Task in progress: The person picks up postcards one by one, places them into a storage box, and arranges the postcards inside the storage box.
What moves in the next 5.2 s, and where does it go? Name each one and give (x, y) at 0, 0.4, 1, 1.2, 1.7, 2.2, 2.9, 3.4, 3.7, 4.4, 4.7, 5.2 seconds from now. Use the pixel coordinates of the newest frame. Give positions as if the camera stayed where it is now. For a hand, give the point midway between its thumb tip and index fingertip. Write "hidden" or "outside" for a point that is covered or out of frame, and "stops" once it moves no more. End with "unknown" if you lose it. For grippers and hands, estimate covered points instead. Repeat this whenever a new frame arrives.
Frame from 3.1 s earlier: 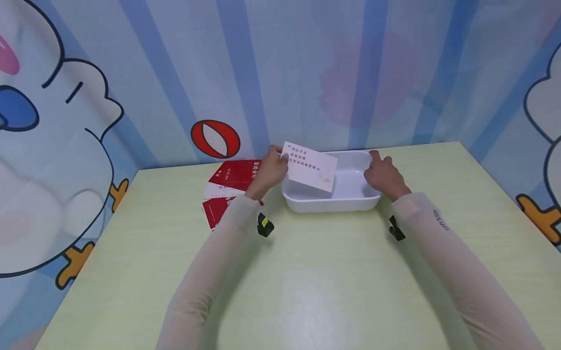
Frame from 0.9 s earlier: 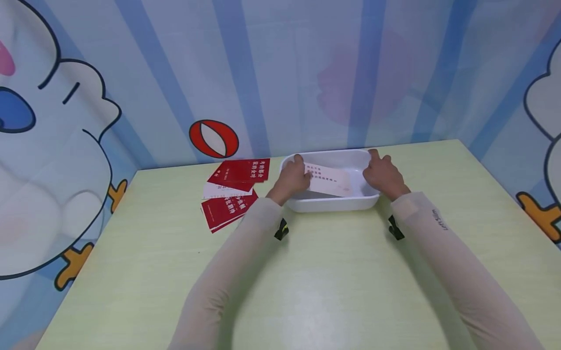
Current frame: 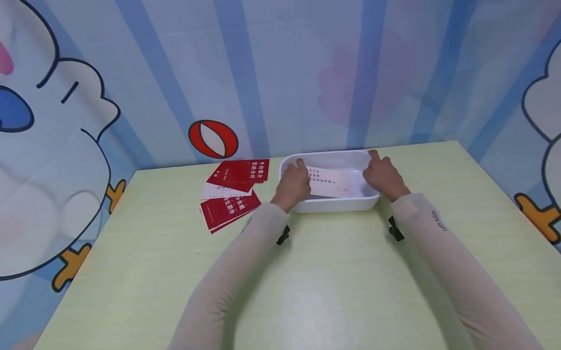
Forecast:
left hand: (302, 173) (301, 175) (301, 179) (301, 179) (301, 180) (303, 178) (306, 163) (299, 155) (292, 153) (269, 152) (260, 155) (250, 162)

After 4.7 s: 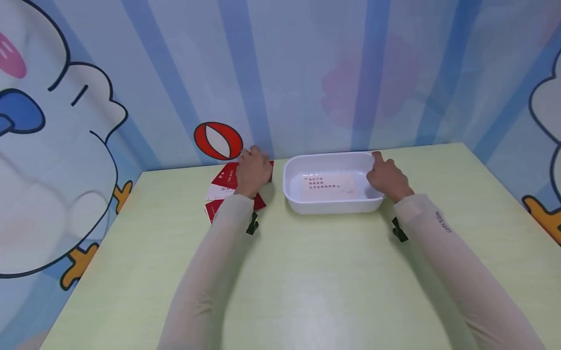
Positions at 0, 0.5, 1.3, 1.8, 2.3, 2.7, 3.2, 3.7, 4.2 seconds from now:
red postcard with white text: (233, 176) (233, 176) (233, 176) (248, 174) (250, 174) (252, 177) (255, 178) (256, 187) (256, 188)
left hand: (264, 156) (255, 164) (248, 170) (247, 172) (246, 174) (247, 178) (248, 181) stops

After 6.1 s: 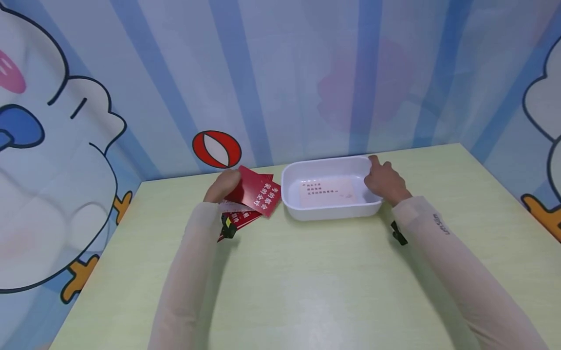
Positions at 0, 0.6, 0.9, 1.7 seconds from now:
red postcard with white text: (253, 191) (249, 180) (256, 174) (277, 164)
left hand: (248, 176) (234, 166) (237, 163) (254, 157)

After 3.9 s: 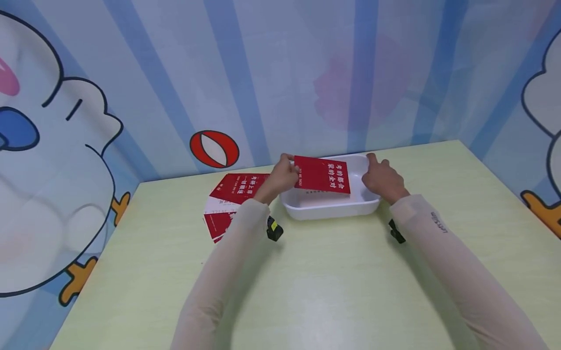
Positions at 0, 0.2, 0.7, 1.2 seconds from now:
red postcard with white text: (321, 175) (322, 176) (325, 181) (326, 186)
left hand: (295, 164) (297, 164) (301, 169) (303, 175)

